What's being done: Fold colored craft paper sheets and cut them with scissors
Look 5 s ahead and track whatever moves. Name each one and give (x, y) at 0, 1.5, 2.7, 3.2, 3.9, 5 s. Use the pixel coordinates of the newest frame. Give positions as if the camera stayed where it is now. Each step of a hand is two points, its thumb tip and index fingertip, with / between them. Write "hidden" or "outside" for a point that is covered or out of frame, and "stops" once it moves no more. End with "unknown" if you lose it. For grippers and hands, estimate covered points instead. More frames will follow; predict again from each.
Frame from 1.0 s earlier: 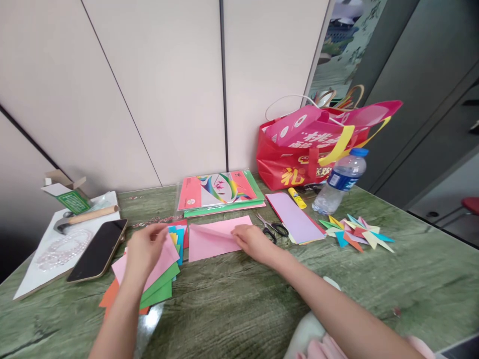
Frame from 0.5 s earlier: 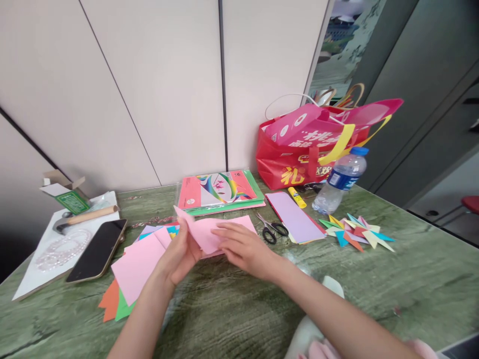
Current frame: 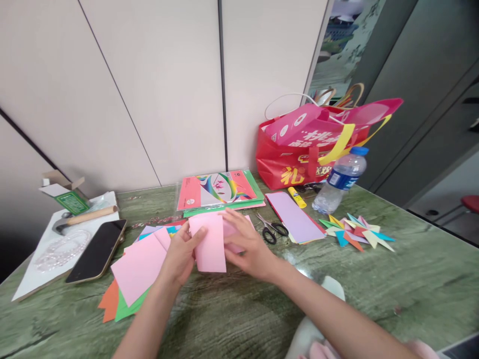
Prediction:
left hand: (207, 227)/(206, 216) (210, 234)/(204, 223) (210, 233)/(202, 223) (220, 242)/(219, 238) (213, 238)/(211, 232) (213, 236)/(210, 232)
right hand: (225, 249)/(222, 248) (230, 234)/(229, 226) (228, 236)/(225, 230) (232, 231)/(229, 227) (228, 246)/(229, 246) (228, 244)/(229, 245)

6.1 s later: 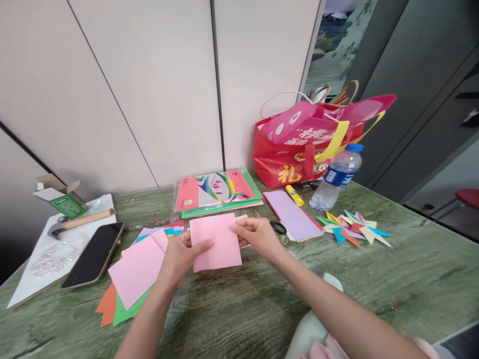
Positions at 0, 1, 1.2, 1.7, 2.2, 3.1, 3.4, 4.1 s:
left hand: (216, 240)/(213, 234) (213, 239)/(210, 231) (212, 238)/(209, 231) (202, 235)/(204, 232) (199, 234)/(199, 236) (191, 229)/(190, 236) (190, 227)/(192, 230) (199, 228)/(202, 240)
right hand: (231, 227)/(231, 231) (227, 245)/(226, 235) (227, 250)/(222, 235) (229, 246)/(224, 233) (229, 247)/(224, 234) (228, 250)/(221, 238) (228, 250)/(222, 238) (229, 244)/(224, 231)

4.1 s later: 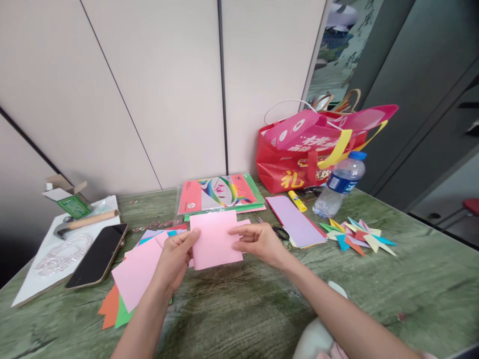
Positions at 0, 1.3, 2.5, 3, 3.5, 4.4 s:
pink paper sheet: (216, 239) (220, 232) (223, 226) (234, 263) (233, 277) (237, 270)
left hand: (203, 231)/(205, 243) (207, 236)/(208, 239) (211, 235)/(216, 239) (223, 251)/(208, 269) (226, 257)/(208, 270) (211, 254)/(219, 264)
right hand: (233, 248)/(228, 235) (236, 243)/(232, 229) (238, 239)/(235, 225) (239, 235)/(234, 221) (237, 245)/(234, 249) (235, 242)/(234, 244)

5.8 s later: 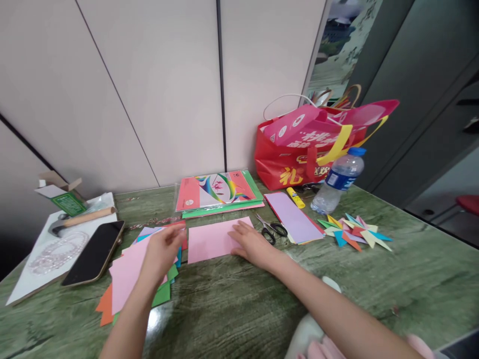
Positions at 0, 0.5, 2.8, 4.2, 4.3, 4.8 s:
pink paper sheet: (217, 240) (221, 239) (216, 247) stops
left hand: (185, 233)/(186, 227) (199, 233)/(194, 228) (211, 231)/(207, 220) (210, 234)/(205, 223) stops
right hand: (234, 252)/(228, 233) (247, 230)/(247, 214) (229, 239)/(221, 228) (227, 238)/(226, 232) stops

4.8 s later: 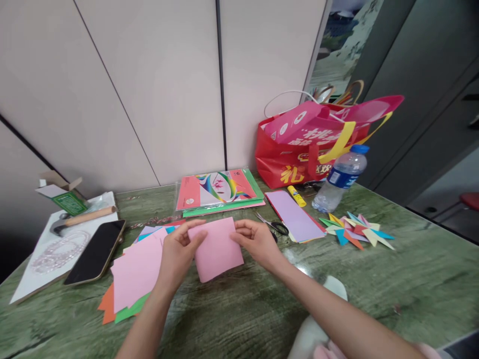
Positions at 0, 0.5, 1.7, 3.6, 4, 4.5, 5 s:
pink paper sheet: (216, 249) (216, 249) (213, 249) (220, 248) (222, 240) (220, 238) (225, 247)
right hand: (229, 235)/(229, 230) (229, 234)/(228, 233) (230, 239)/(231, 225) (233, 233)/(235, 231) (237, 228)/(239, 227) (236, 228)/(237, 227) (244, 214)/(235, 224)

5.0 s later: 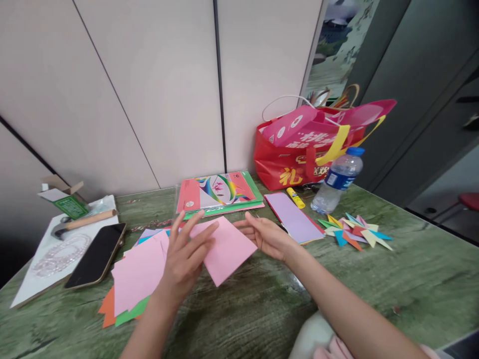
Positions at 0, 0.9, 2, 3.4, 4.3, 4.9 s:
pink paper sheet: (225, 248) (222, 241) (222, 243) (224, 239) stops
left hand: (205, 248)/(219, 249) (213, 234)/(214, 226) (214, 235)/(213, 228) (222, 242)/(222, 242) (227, 243)/(228, 238) (220, 239)/(223, 234)
right hand: (244, 216)/(235, 226) (235, 234)/(233, 233) (235, 231)/(235, 235) (236, 227)/(236, 231) (243, 221)/(247, 233) (244, 222)/(249, 233)

